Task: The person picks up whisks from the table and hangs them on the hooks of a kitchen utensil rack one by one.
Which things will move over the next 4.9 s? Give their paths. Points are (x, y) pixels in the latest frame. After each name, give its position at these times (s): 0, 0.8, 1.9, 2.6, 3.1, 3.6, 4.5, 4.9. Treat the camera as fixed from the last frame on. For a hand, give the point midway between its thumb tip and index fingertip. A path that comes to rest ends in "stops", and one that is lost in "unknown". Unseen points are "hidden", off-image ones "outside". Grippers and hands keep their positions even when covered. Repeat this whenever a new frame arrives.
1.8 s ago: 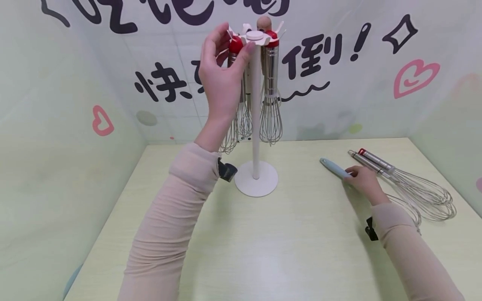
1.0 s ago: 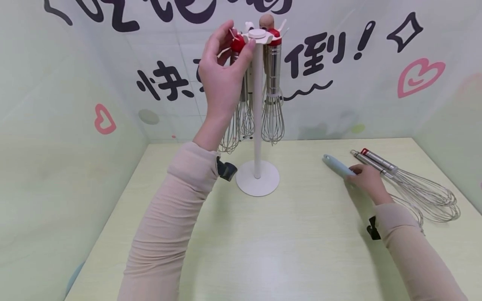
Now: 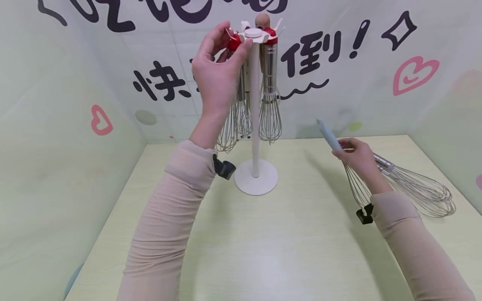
blue-handled whisk: (340, 154) (334, 132) (324, 99) (316, 88) (316, 86) (314, 85) (317, 85) (306, 92)
left hand: (233, 33) (235, 34) (243, 37) stops
right hand: (328, 146) (324, 122) (310, 88) (300, 77) (299, 75) (296, 72) (299, 72) (291, 80)

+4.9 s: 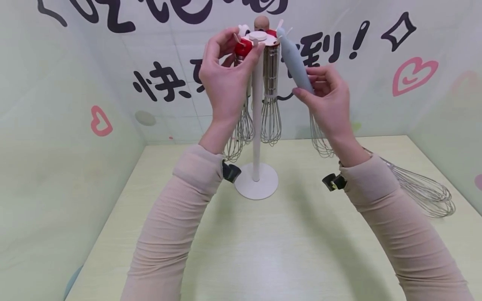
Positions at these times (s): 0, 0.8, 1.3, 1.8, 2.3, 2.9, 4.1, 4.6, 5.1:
blue-handled whisk: (307, 93) (285, 100) stops
right hand: (292, 80) (275, 94) (284, 108) (312, 117) (343, 129) (365, 150) (366, 165) (361, 170) (356, 171)

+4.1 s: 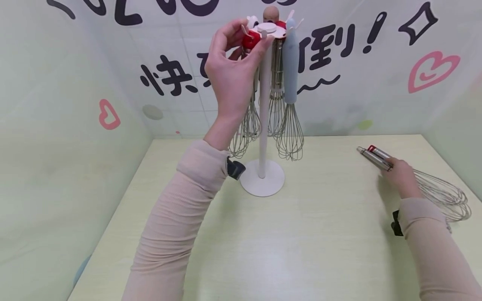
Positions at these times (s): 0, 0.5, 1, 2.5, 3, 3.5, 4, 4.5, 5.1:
all-steel whisk with hanging loop: (392, 171) (393, 177) (388, 178) (354, 134) (347, 125) (343, 110) (339, 101) (346, 99) (343, 98)
right hand: (377, 165) (372, 170) (366, 171) (339, 118) (331, 108) (325, 95) (320, 88) (318, 87) (316, 87)

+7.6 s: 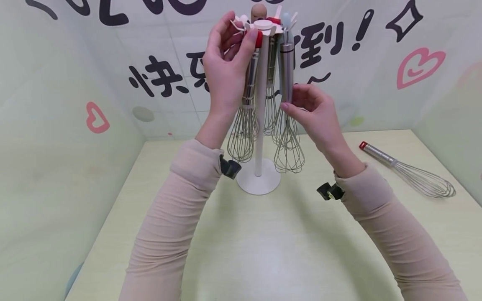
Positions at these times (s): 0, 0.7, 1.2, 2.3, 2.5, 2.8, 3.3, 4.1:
right hand: (277, 99) (276, 102) (275, 104) (315, 106) (327, 108) (343, 112) (367, 123) (381, 147)

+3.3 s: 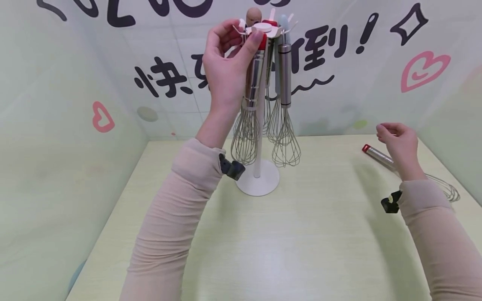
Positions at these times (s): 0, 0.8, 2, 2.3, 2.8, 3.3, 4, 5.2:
steel whisk with red cap: (395, 166) (395, 166) (395, 166) (402, 170) (401, 171) (400, 175) (391, 167) (361, 141)
right hand: (370, 126) (384, 150) (390, 159) (388, 159) (383, 163) (378, 168) (371, 159) (349, 129)

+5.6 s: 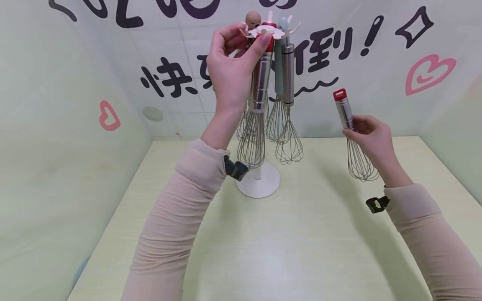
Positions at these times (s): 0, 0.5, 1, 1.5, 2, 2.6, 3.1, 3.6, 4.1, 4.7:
steel whisk with red cap: (351, 134) (339, 124) (331, 112) (329, 106) (324, 100) (319, 97) (318, 96) (313, 94) (310, 94) (308, 95)
left hand: (250, 34) (256, 33) (259, 34) (260, 36) (259, 40) stops
right hand: (340, 123) (329, 114) (320, 103) (318, 98) (313, 93) (308, 89) (307, 89) (302, 86) (299, 85) (297, 86)

